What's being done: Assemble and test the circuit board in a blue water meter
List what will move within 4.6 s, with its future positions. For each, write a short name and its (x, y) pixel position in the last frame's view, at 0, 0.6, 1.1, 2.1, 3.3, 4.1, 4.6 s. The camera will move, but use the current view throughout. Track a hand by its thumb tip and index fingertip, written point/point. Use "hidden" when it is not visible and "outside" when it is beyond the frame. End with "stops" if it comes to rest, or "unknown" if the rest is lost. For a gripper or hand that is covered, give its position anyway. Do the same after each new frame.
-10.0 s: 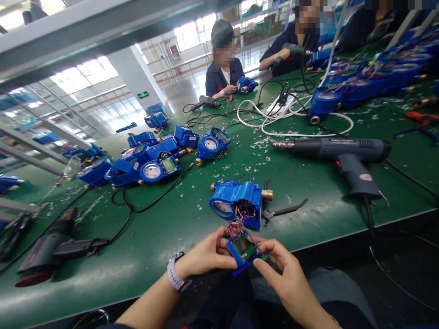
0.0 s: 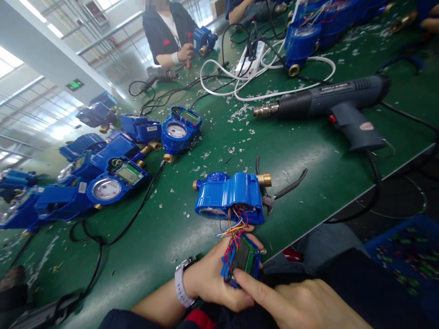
LCD circuit board in blue tray: (241, 260) (224, 254) (227, 264) (232, 260) (238, 261) (237, 266) (236, 267)
thin screwdriver with dark handle: hidden hidden (239, 273) (258, 266) (270, 271) (271, 284) (273, 282)
left hand: (251, 307)/(260, 250) (231, 264)/(215, 226) (217, 269)/(224, 242) (217, 257)/(217, 237) (205, 254)/(197, 275) (238, 291)/(224, 238) (239, 308)/(227, 239)

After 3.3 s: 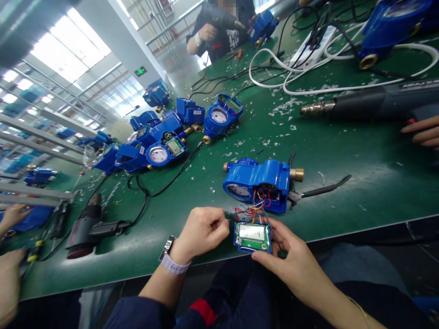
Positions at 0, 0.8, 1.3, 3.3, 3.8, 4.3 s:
LCD circuit board in blue tray: (252, 237) (252, 238) (251, 238) (252, 237) (248, 236) (232, 222)
thin screwdriver with dark handle: (281, 253) (280, 262) (282, 262) hidden hidden hidden
left hand: (226, 221)/(216, 233) (249, 254)/(244, 215) (249, 264)/(247, 216) (242, 279)/(276, 213) (235, 251)/(270, 222) (216, 210)/(224, 197)

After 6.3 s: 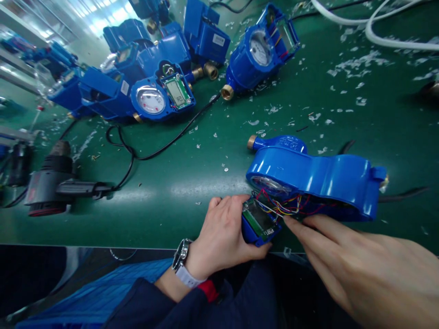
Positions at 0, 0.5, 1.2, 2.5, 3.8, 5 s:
LCD circuit board in blue tray: (261, 222) (266, 222) (263, 219) (248, 231) (248, 229) (244, 229)
blue water meter body: (313, 183) (313, 183) (313, 183) (302, 196) stops
thin screwdriver with dark handle: (287, 219) (286, 224) (306, 242) (287, 242) (277, 233) (278, 231)
left hand: (267, 245)/(251, 201) (277, 247)/(252, 206) (284, 257)/(254, 198) (251, 248)/(248, 210) (250, 245)/(248, 210) (248, 249)/(247, 209)
right hand: (335, 252)/(286, 222) (330, 253)/(286, 227) (302, 239)/(294, 235) (325, 267)/(287, 244) (319, 269)/(275, 234) (307, 253)/(275, 235)

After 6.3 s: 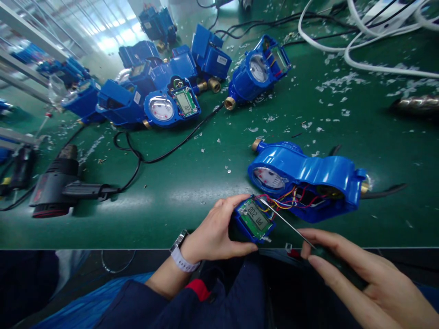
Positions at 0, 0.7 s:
LCD circuit board in blue tray: (254, 219) (265, 227)
thin screwdriver with dark handle: (313, 247) (303, 245)
left hand: (255, 247)/(250, 198) (265, 246)/(259, 202)
right hand: (311, 255)/(299, 235) (324, 256)/(298, 240)

